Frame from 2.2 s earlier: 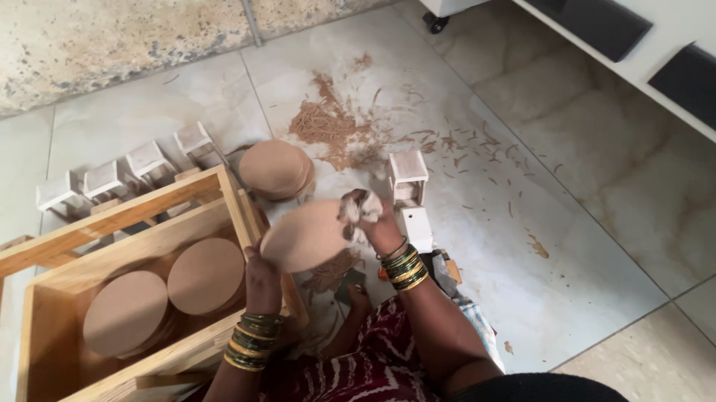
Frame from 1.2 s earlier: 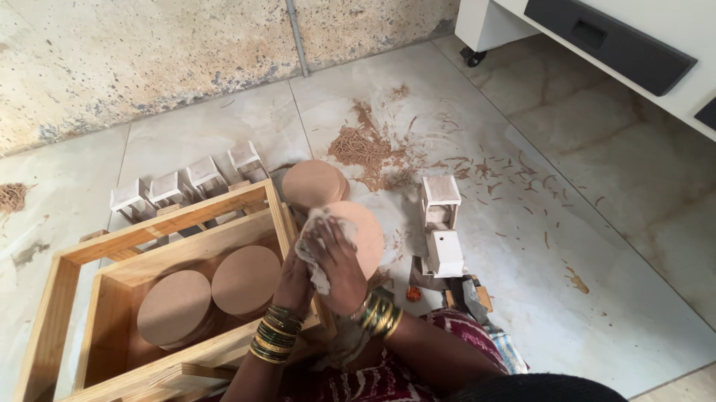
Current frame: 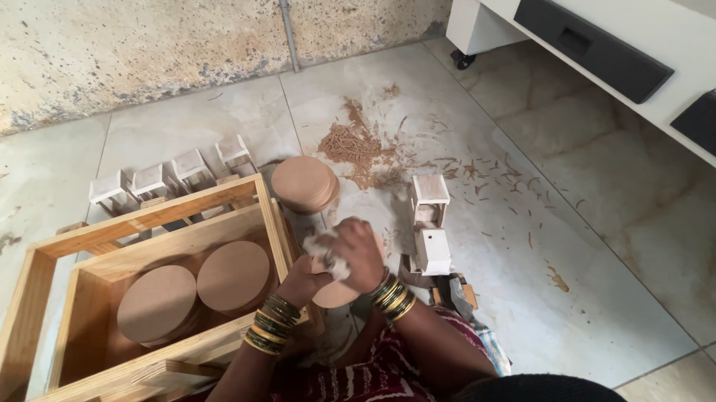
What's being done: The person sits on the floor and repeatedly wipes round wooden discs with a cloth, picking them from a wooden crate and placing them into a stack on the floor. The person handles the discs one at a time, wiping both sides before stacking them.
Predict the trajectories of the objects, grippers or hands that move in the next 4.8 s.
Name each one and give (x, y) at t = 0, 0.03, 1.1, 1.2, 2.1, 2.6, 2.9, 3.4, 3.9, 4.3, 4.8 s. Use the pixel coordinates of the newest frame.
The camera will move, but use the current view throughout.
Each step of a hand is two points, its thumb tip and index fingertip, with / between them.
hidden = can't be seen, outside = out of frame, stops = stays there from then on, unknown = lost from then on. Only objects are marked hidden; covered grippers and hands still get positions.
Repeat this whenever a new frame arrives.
crumpled off-white cloth: (326, 254) (324, 257) (355, 239) (374, 216) (367, 232) (358, 229) (355, 232) stops
round wooden disc: (339, 274) (343, 270) (343, 271) (339, 257) (278, 231) (204, 260) (213, 269) (222, 271) (228, 273) stops
left hand: (338, 274)/(341, 260) (337, 274)/(340, 260) (337, 270)/(335, 251) (329, 262)/(328, 249) (229, 238)/(250, 237) (162, 236)/(162, 233) (174, 249)/(169, 254) (200, 267)/(191, 266) (212, 269)/(198, 269) (210, 271)/(195, 268) (214, 269)/(198, 263)
right hand: (332, 259)/(330, 234) (329, 259)/(327, 235) (342, 231)/(349, 220) (363, 212)/(367, 206) (358, 215)/(387, 195) (354, 210)/(352, 210) (352, 214)/(354, 209) (351, 216)/(353, 214) (349, 217)/(352, 215) stops

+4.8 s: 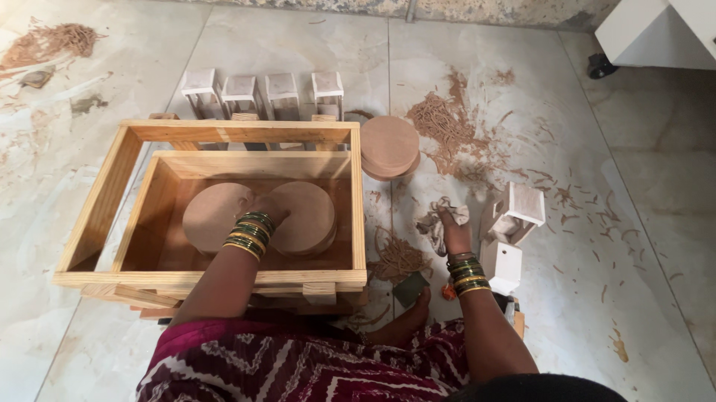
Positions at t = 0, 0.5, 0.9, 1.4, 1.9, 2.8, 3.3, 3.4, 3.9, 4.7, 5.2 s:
crumpled off-white cloth: (440, 223) (395, 155) (385, 149) (383, 153) (462, 185) (508, 219) (487, 210) (448, 218) (472, 221) (505, 211) (474, 217)
round wooden disc: (388, 143) (388, 143) (388, 143) (388, 143) (437, 177) (448, 199) (409, 223) (406, 242) (414, 243) (411, 211) (409, 207)
left hand: (292, 208)/(277, 195) (307, 204)/(291, 181) (309, 204)/(295, 185) (302, 205)/(289, 188) (299, 205)/(287, 190) (331, 190)/(334, 167) (414, 228)/(417, 218) (414, 240)/(430, 222) (435, 256)/(441, 238) (400, 209)/(409, 203) (403, 211)/(411, 199)
right hand: (441, 205)/(439, 205) (391, 157)/(395, 140) (384, 156)/(380, 132) (388, 157)/(383, 144) (448, 186)/(461, 176) (505, 201)/(503, 193) (522, 198)/(480, 188) (452, 220)/(446, 199) (473, 196)/(466, 200) (520, 202)/(508, 192) (477, 194)/(465, 193)

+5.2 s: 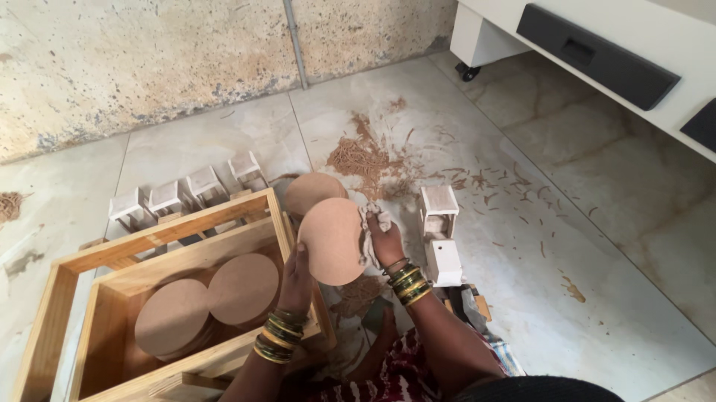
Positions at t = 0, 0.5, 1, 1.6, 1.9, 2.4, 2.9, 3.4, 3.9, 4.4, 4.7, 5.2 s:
crumpled off-white cloth: (375, 229) (399, 214) (323, 241) (382, 226) (372, 225) (367, 234) (363, 237) (329, 269) (293, 203) (292, 210) (294, 178) (349, 183)
round wooden disc: (332, 241) (346, 257) (340, 251) (212, 241) (152, 303) (165, 318) stops
round wooden disc: (313, 191) (313, 191) (313, 191) (313, 191) (313, 191) (313, 191) (313, 191) (313, 191) (313, 191) (313, 191) (307, 199) (329, 183)
left hand: (302, 247)/(312, 235) (317, 256)/(315, 230) (318, 268)/(318, 229) (165, 251)/(158, 235) (100, 277)/(96, 273) (131, 292)/(128, 296) (131, 290)/(114, 290) (257, 325)/(249, 305) (268, 331)/(258, 318) (269, 332)/(262, 318) (261, 332)/(255, 317) (254, 333)/(248, 319)
right hand: (367, 210)/(362, 213) (413, 198)/(402, 197) (305, 273)/(304, 246) (381, 203)/(376, 207) (369, 210)/(364, 214) (363, 216)/(359, 220) (358, 220)/(354, 222) (320, 265)/(324, 258) (287, 213)/(285, 188) (289, 226)/(284, 198) (292, 183)/(292, 164) (330, 179)/(335, 186)

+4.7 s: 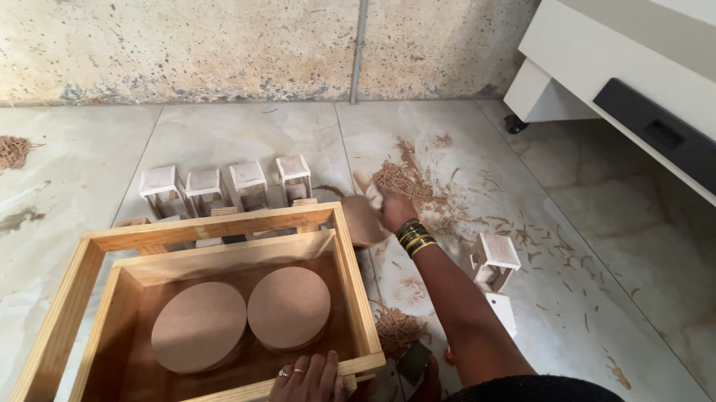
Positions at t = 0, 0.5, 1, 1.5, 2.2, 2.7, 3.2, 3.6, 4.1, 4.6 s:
crumpled off-white cloth: (374, 198) (438, 218) (482, 306) (477, 309) (438, 322) (509, 293) (499, 316) (457, 319) (476, 286) (489, 275)
round wooden disc: (362, 219) (393, 209) (414, 331) (408, 288) (423, 293) (431, 314) (419, 291) (433, 307) (442, 327) (432, 299)
left hand: (338, 373)/(328, 351) (338, 376)/(329, 355) (395, 370)/(374, 331) (401, 291)/(416, 298) (413, 297)/(420, 296) (412, 300)/(429, 298) (415, 307)/(413, 276) (425, 342)/(428, 298) (450, 345)/(454, 322) (436, 321)/(428, 295)
right hand: (371, 203)/(374, 182) (420, 209)/(418, 217) (464, 303)/(449, 297) (473, 318)/(459, 309) (432, 335)/(440, 296) (486, 299)/(483, 289) (490, 345)/(490, 307) (436, 350)/(436, 321) (472, 284)/(474, 279) (480, 274)/(469, 270)

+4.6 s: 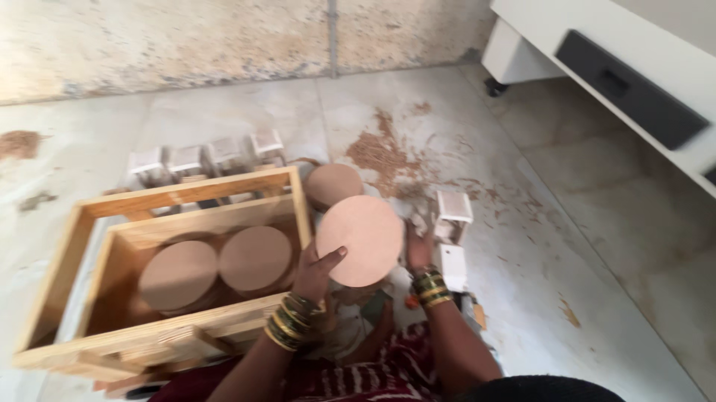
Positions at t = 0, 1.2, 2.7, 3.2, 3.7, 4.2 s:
crumpled off-white cloth: (416, 220) (371, 236) (325, 177) (338, 173) (362, 249) (352, 234)
round wooden disc: (359, 240) (245, 252) (253, 256) stops
round wooden disc: (333, 185) (333, 185) (333, 185) (327, 184) (335, 231) (344, 260)
left hand: (343, 251)/(343, 232) (221, 229)/(216, 228) (246, 245)/(230, 234) (239, 241)/(229, 240) (314, 224)/(333, 227) (340, 263)/(339, 233)
right hand: (406, 218)/(401, 217) (372, 220)/(371, 224) (308, 197)/(309, 170) (333, 184)/(337, 163) (361, 270)/(362, 237) (342, 256)/(343, 218)

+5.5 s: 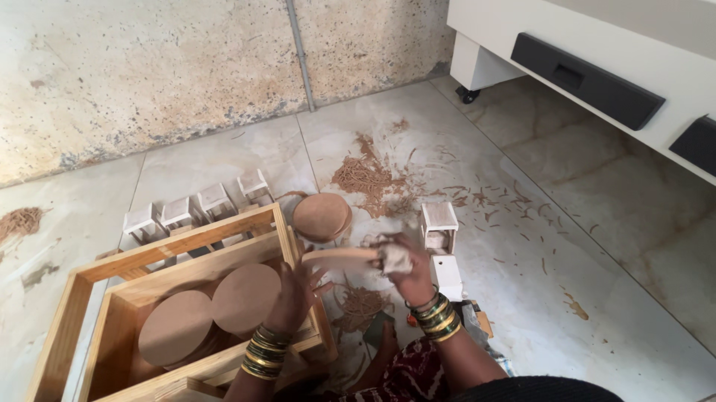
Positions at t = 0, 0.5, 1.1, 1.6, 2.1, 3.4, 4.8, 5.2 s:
crumpled off-white cloth: (393, 259) (359, 269) (387, 259) (362, 251) (352, 255) (305, 218) (489, 379) outside
round wooden disc: (341, 258) (328, 268) (318, 261) (159, 308) (167, 323) (173, 326) stops
round wooden disc: (320, 216) (320, 216) (320, 216) (320, 216) (320, 216) (320, 216) (449, 322) (441, 352)
left hand: (285, 264)/(311, 248) (322, 290)/(336, 279) (298, 271)/(300, 256) (127, 284)/(119, 275) (162, 314)/(138, 306) (167, 300)/(141, 291) outside outside
right hand: (376, 262)/(380, 245) (346, 292)/(339, 267) (377, 244)/(380, 248) (355, 245)/(362, 244) (348, 255)/(353, 254) (306, 237)/(291, 215) (494, 352)/(478, 341) (506, 390)/(475, 366)

